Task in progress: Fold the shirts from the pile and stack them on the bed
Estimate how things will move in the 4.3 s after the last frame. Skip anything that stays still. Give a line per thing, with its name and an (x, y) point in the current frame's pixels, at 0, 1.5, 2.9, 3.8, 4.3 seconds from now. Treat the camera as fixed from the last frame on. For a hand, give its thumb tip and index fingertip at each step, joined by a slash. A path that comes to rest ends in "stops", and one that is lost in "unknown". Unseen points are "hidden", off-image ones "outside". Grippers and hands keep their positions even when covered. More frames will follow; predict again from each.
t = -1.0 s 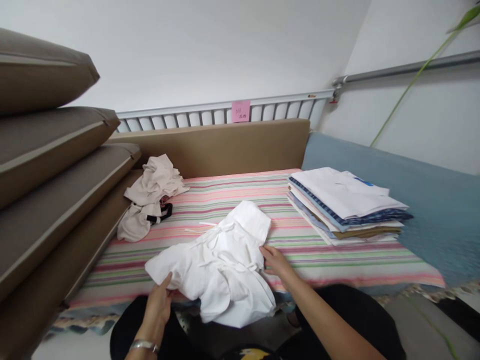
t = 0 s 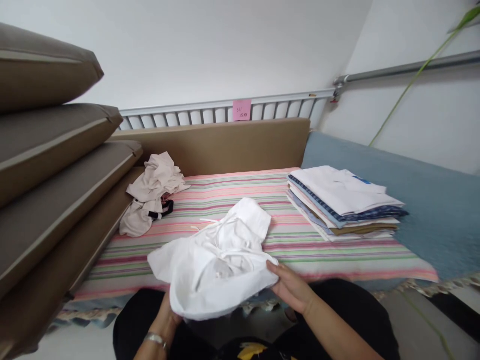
white short-sleeved collared shirt: (219, 262) (212, 271) (221, 263) (260, 296) (232, 240)
left hand: (187, 271)/(191, 269) (172, 276)/(170, 267) (176, 287)/(177, 280) (116, 302)/(143, 284) (159, 181)/(176, 184)
right hand: (266, 259)/(256, 257) (246, 265)/(243, 255) (279, 289)/(272, 284) unknown

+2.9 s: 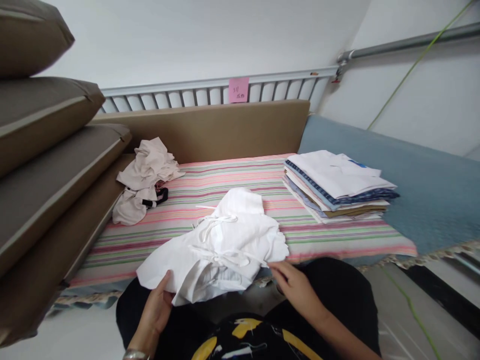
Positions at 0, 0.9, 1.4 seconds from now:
white short-sleeved collared shirt: (217, 248) (256, 278) (229, 226)
left hand: (174, 273)/(175, 265) (109, 291)/(138, 271) (148, 166)/(168, 170)

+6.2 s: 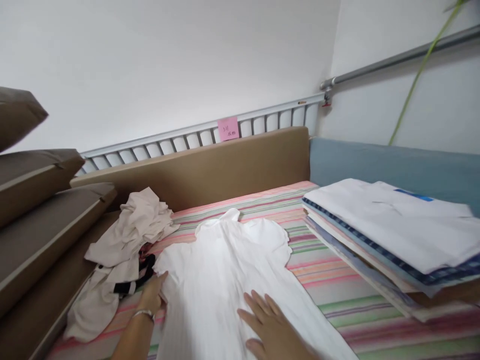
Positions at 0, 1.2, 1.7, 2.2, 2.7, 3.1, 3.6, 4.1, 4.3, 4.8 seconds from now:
white short-sleeved collared shirt: (229, 295) (238, 281) (233, 276) (232, 282) (230, 281) (234, 280) (236, 281) (240, 297) (239, 306) (237, 330)
left hand: (167, 271)/(164, 270) (233, 255)/(226, 242) (210, 223)/(212, 218) (209, 247)/(213, 247) (225, 222)/(219, 219) (225, 226)/(218, 229) (230, 227)/(226, 216) (228, 306)/(222, 283) (234, 329)/(223, 299) outside
right hand: (251, 345)/(237, 312) (244, 338)/(238, 309) unknown

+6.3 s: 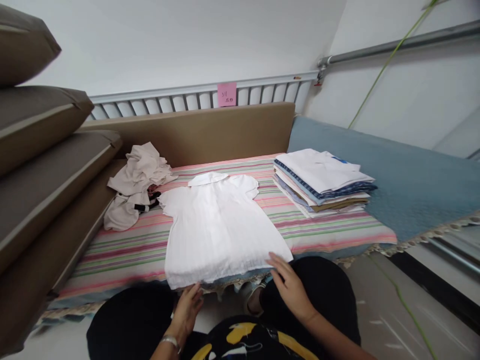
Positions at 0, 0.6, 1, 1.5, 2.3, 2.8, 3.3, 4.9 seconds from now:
left hand: (198, 282)/(198, 284) (213, 260)/(216, 258) (214, 252)/(220, 259) (217, 268)/(215, 269) (226, 274)/(224, 273) (231, 279)/(231, 278) (235, 283)/(233, 281) (193, 285)/(187, 281)
right hand: (273, 270)/(265, 261) (243, 278)/(234, 264) (242, 258)/(239, 246) (244, 243)/(238, 237) (238, 274)/(238, 277) (234, 284)/(234, 285) (230, 284)/(234, 289) (255, 265)/(259, 271)

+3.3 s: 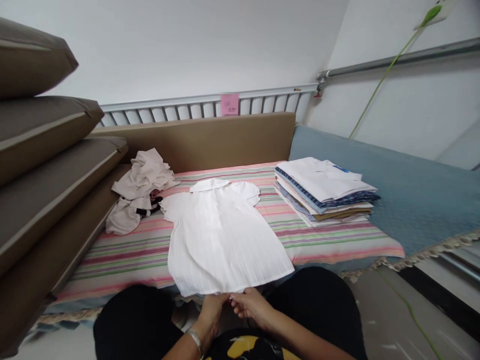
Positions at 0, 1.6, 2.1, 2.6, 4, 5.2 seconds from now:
white short-sleeved collared shirt: (220, 232) (215, 237) (216, 235) (216, 230) (212, 222) (217, 221)
left hand: (234, 293)/(232, 291) (191, 294)/(186, 289) unknown
right hand: (229, 294)/(233, 299) (255, 274)/(260, 281) (253, 277)/(258, 283) (261, 254)/(259, 259) (231, 196)/(231, 191) (273, 217)/(270, 213)

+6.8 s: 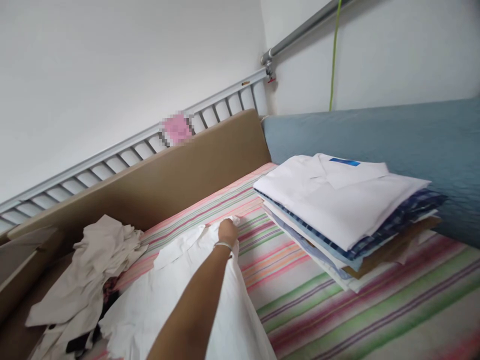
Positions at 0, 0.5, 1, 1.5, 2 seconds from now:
white short-sleeved collared shirt: (191, 300) (181, 330) (187, 351) (185, 336) outside
left hand: (238, 221)/(235, 223) (184, 253)/(183, 256) (181, 265)/(172, 254) (217, 250)/(210, 238) outside

